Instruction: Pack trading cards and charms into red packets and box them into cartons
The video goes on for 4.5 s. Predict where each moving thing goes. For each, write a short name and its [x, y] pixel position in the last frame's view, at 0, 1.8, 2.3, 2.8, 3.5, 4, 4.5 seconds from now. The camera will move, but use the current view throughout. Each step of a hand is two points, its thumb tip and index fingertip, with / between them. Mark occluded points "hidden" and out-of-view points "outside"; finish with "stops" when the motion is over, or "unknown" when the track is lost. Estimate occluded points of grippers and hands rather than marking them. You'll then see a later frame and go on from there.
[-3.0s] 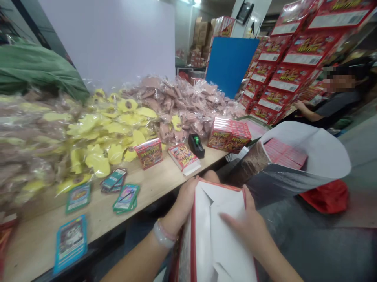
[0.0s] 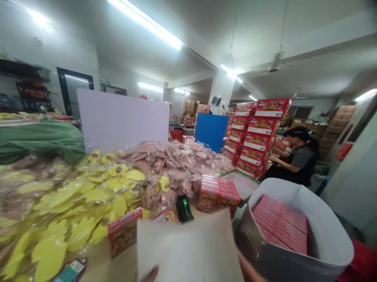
red display carton with white interior: [187, 252] [161, 194] [161, 194] [161, 194] [161, 194] [161, 194] hidden
right hand: [231, 251]/[228, 225] outside outside outside outside outside outside

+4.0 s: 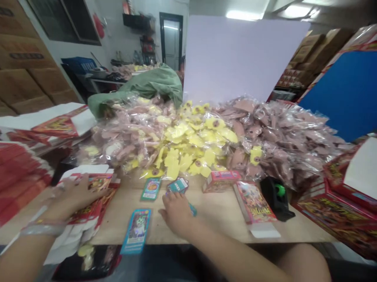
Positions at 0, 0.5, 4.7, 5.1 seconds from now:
small red packet box: [254, 203] [254, 203] hidden [324, 252]
right hand: [160, 209]/[164, 197] [180, 225]/[179, 215] outside [365, 226]/[353, 206]

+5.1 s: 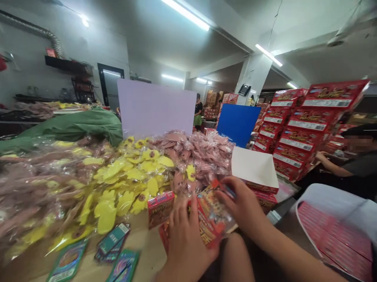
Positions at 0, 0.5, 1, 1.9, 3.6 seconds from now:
small red packet box: [197, 226] [202, 245] outside outside [196, 225]
orange and blue card pack: [219, 204] [217, 233] [216, 265] outside hidden
left hand: [208, 233]/[194, 196] [206, 252]/[197, 212] unknown
right hand: [213, 199]/[212, 189] [212, 251]/[200, 251] [224, 276]/[213, 264] outside/[197, 279] [221, 205]/[221, 205]

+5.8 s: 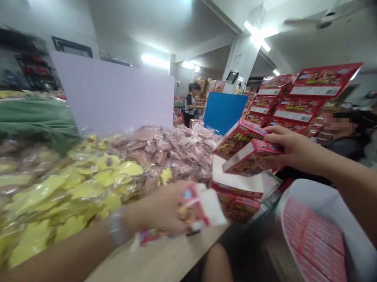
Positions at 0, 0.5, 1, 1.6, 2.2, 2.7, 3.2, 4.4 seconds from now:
small red packet box: [237, 139] [219, 158] [227, 155] [225, 160] stops
small red packet box: [250, 157] [231, 164] [248, 160] [251, 159] [244, 163] [246, 167] [245, 170] [245, 170]
small red packet box: [183, 215] [217, 184] [226, 144] [219, 158] [217, 160] [215, 162] outside hidden
left hand: [190, 221]/[196, 190] [228, 212]/[228, 191] [225, 174]/[231, 153] [221, 181]/[224, 164] unknown
right hand: [253, 161]/[251, 154] [233, 160]/[226, 155] [251, 156]/[248, 152] [254, 156]/[252, 154] [243, 158]/[240, 149] [243, 159]/[243, 152] unknown

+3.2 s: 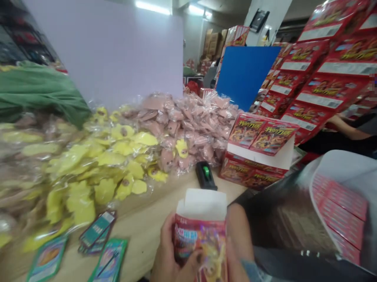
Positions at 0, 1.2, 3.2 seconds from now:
small red packet box: [200, 247] outside [158, 221]
left hand: [200, 250]/[176, 215] outside/[152, 268] [144, 235]/[156, 210]

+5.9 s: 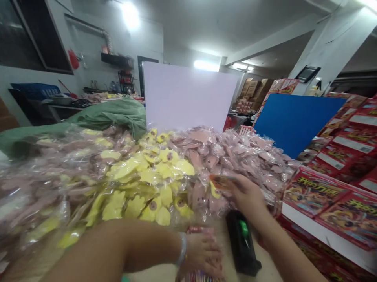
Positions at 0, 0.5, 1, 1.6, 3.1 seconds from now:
small red packet box: [200, 252] [181, 232] [162, 213] [169, 254] outside
orange and blue card pack: [223, 185] [202, 154] [186, 134] [210, 254] hidden
right hand: [231, 188]/[227, 187] [203, 151]/[201, 154] [188, 127]/[190, 128] [212, 244]/[208, 239] outside

